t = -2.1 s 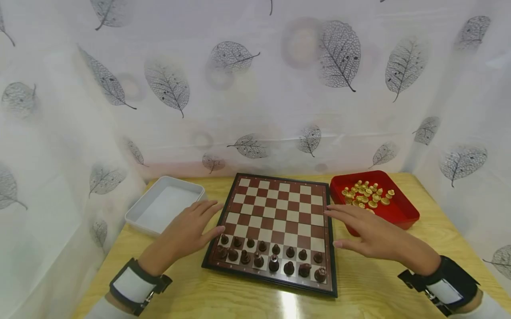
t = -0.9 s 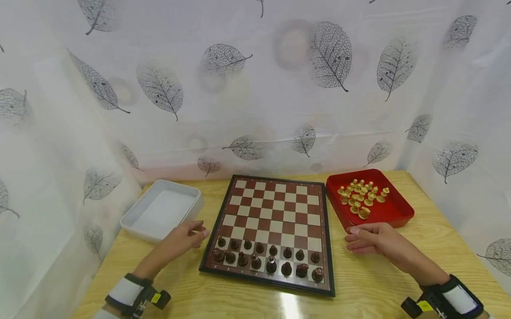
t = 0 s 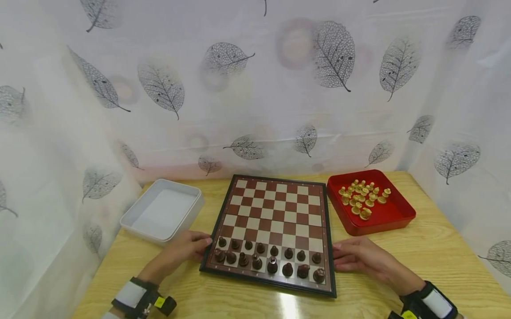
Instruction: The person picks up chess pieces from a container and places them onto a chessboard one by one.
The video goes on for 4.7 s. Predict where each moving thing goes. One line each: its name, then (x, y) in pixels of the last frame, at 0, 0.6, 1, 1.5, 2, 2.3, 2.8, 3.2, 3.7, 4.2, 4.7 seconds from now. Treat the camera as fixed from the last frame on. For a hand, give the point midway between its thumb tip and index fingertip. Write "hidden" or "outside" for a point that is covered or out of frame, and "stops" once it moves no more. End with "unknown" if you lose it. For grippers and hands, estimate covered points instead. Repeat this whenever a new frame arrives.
left hand: (210, 240) (213, 241) (213, 242) (212, 246) (210, 257) (210, 261) (209, 265) stops

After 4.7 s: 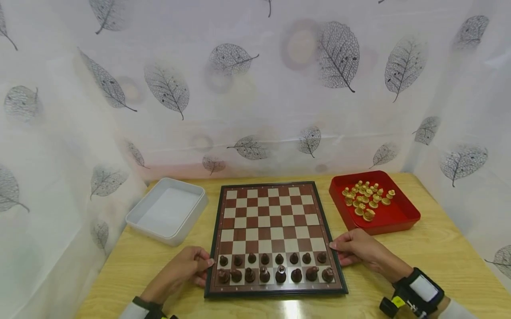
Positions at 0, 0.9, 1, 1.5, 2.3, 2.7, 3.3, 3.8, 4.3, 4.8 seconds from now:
gold chess rook: (359, 209) (359, 209) (359, 209) (359, 209) (359, 209) (359, 209) (359, 209) (358, 209) (359, 207) (358, 198)
right hand: (329, 247) (338, 236) (343, 228) (364, 199) (361, 201) (358, 209) (357, 209) (356, 208) (358, 206) (360, 193)

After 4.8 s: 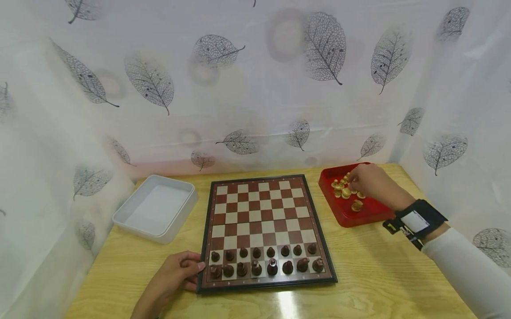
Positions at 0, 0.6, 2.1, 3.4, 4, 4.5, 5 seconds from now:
gold chess rook: (347, 191) (326, 175) (296, 178) stops
right hand: (348, 186) (326, 171) (294, 175) (293, 177) (310, 161) (335, 167) (346, 184)

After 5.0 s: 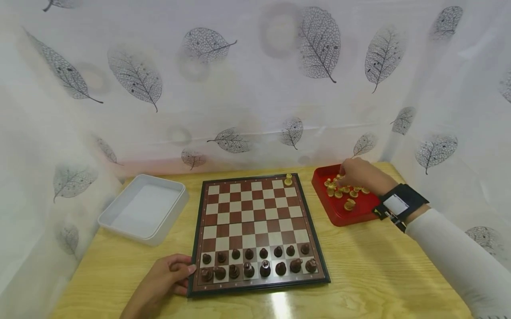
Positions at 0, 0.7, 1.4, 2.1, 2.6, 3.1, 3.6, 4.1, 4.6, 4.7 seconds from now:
gold chess knight: (350, 205) (350, 205) (349, 205) (351, 201) (351, 192) (329, 179) (303, 169) (285, 168) (279, 173) (279, 174)
right hand: (340, 183) (348, 205) (349, 202) (352, 196) (351, 189) (327, 174) (302, 164) (283, 163) (276, 169) (276, 171)

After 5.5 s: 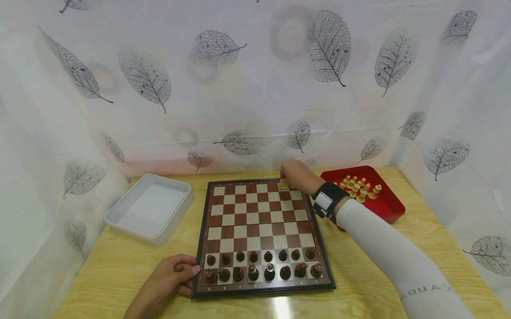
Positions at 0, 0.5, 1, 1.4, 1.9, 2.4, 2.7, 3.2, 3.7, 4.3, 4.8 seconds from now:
right hand: (282, 181) (281, 182) (283, 180) (284, 177) (302, 166) (322, 164) (339, 169) (359, 180) (360, 195) (361, 196) (365, 194)

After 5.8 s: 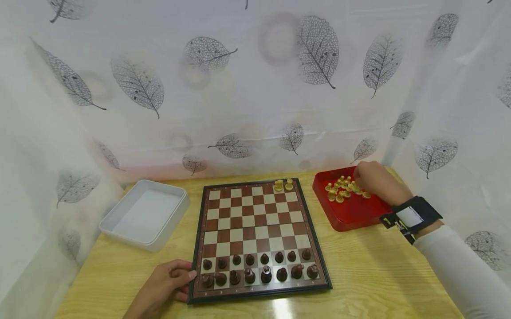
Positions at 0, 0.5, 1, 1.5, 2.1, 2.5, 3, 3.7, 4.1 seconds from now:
gold chess bishop: (356, 186) (327, 178) (304, 174) (281, 174) (267, 182) (266, 187) stops
right hand: (357, 180) (326, 176) (303, 173) (277, 174) (266, 181) (265, 185) stops

